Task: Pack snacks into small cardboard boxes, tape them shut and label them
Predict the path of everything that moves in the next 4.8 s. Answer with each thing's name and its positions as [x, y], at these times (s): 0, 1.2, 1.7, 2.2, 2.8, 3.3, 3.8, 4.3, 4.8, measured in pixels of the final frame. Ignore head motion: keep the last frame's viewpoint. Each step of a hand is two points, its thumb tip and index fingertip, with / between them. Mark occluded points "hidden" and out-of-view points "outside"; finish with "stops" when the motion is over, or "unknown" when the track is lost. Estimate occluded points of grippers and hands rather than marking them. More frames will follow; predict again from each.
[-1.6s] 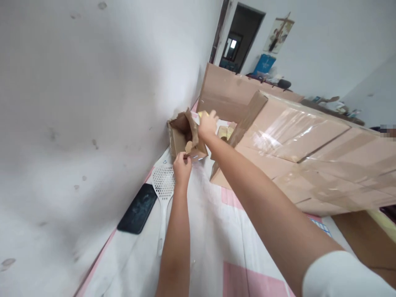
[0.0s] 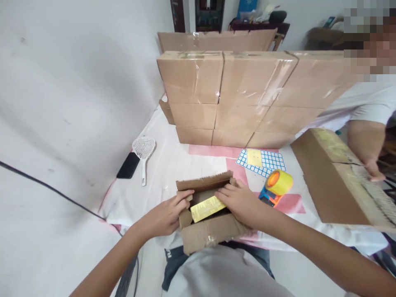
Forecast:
small cardboard box with ribbed torn flaps: [207, 213] [208, 208] [211, 203] [210, 190] [209, 192] [204, 194] stops
yellow snack carton: [207, 208] [210, 192] [210, 192] [210, 192] hidden hidden hidden hidden hidden
orange and blue tape dispenser with yellow roll: [275, 188] [275, 188] [275, 188] [271, 187] [270, 186] [281, 212] [272, 218] [272, 206] [277, 201]
left hand: [180, 215]/[189, 212] [186, 228]/[186, 203] [182, 229]/[183, 204] [190, 191]/[184, 174] [211, 211]/[219, 190] [258, 247]/[269, 235] [260, 225]/[261, 230] [264, 234]/[261, 244] [225, 218]/[220, 225]
right hand: [228, 203]/[219, 202] [237, 203]/[227, 191] [291, 189]/[301, 184] [275, 187]/[273, 185] [277, 187]/[269, 184] [293, 207]/[279, 203] [289, 222]/[267, 222] [297, 203]/[282, 207] unknown

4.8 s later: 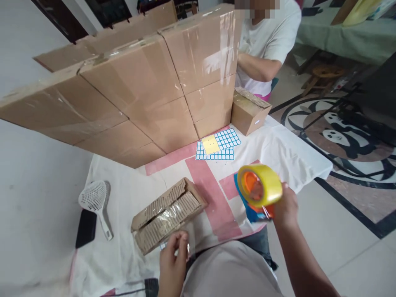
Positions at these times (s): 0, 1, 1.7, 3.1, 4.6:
orange and blue tape dispenser with yellow roll: [233, 187] [241, 173] stops
blue label sheet with yellow backing exposed: [218, 142] [218, 142] [218, 142] [229, 199] [209, 144]
left hand: [187, 237]/[188, 243] [145, 240]/[144, 226] [183, 225]/[187, 212] [228, 187]/[227, 173] [192, 206]/[189, 191]

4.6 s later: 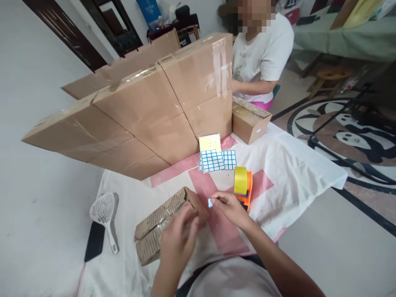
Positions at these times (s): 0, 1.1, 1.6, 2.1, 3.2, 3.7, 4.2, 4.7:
small cardboard box with ribbed torn flaps: [168, 224] [192, 242] [175, 225] [175, 221] [264, 137] stops
small cardboard box with shiny taped flaps: hidden hidden hidden hidden hidden [85, 164] [86, 157] [130, 211]
small blue-edged label sticker: [210, 202] [216, 258] hidden hidden hidden hidden hidden hidden
right hand: [208, 202]/[208, 208] [210, 261]/[202, 228] [211, 272]/[203, 225] [198, 260]/[200, 219] [259, 154]/[303, 137] [105, 192]/[101, 179] [92, 175]/[95, 169] [155, 189]/[145, 194]

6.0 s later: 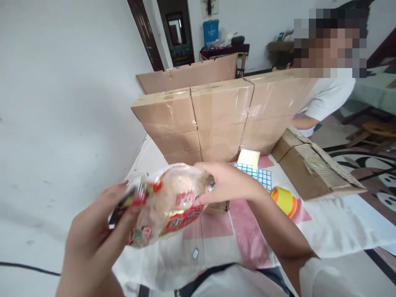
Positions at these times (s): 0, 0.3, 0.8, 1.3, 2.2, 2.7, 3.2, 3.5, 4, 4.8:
blue label sheet with yellow backing exposed: [247, 163] [247, 163] [247, 163] [247, 163] [249, 169] [244, 170] [250, 173] stops
small cardboard box with shiny taped flaps: [217, 206] [207, 199] [208, 198] [204, 193] [215, 210] [219, 198] [223, 184] [202, 195] [211, 200] [202, 200]
red and clear snack bag: [166, 205] [207, 158] [214, 172] [202, 182] [183, 188] [174, 190] [182, 184] [188, 179] [203, 181] [203, 203]
right hand: [195, 202]/[189, 178] [226, 173]/[227, 164] [228, 181]/[228, 172] [217, 187]/[220, 185] [208, 201]/[207, 193] unknown

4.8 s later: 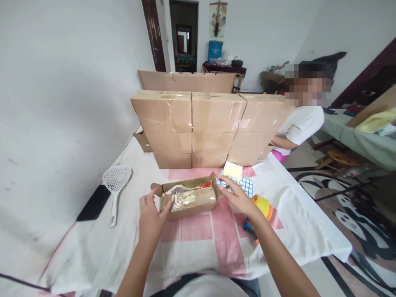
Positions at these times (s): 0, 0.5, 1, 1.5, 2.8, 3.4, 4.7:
small cardboard box with shiny taped flaps: [187, 198] [189, 200] [188, 208] [195, 222] [212, 206] [214, 201] [217, 203]
left hand: [170, 200]/[155, 190] [180, 201]/[180, 187] [197, 218]/[197, 203] [202, 234]/[208, 223] [196, 214]/[184, 188] [202, 203]/[196, 181] [221, 187]/[215, 183]
right hand: [221, 185]/[216, 174] [210, 186]/[203, 179] [211, 201]/[209, 188] [205, 198]/[192, 190] [214, 193]/[204, 187] [215, 180]/[212, 184] [243, 205]/[236, 192]

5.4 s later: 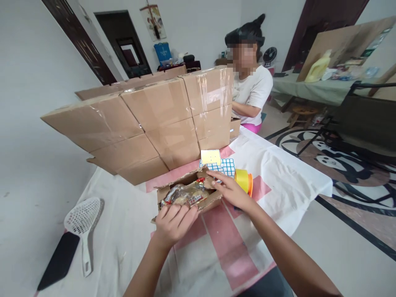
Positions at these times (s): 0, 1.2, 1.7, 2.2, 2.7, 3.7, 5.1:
orange and blue tape dispenser with yellow roll: [243, 183] [247, 216] [249, 211] [266, 219] [243, 188] stops
left hand: [194, 209]/[195, 204] [244, 232]/[241, 227] [237, 254]/[239, 270] [153, 239]/[154, 232] [195, 232]/[195, 220] [190, 203]/[193, 189] unknown
right hand: [213, 181]/[205, 171] [261, 197]/[245, 203] [265, 192]/[254, 201] [278, 195]/[262, 202] [222, 222]/[221, 201] [190, 184]/[193, 185] [220, 165]/[214, 165]

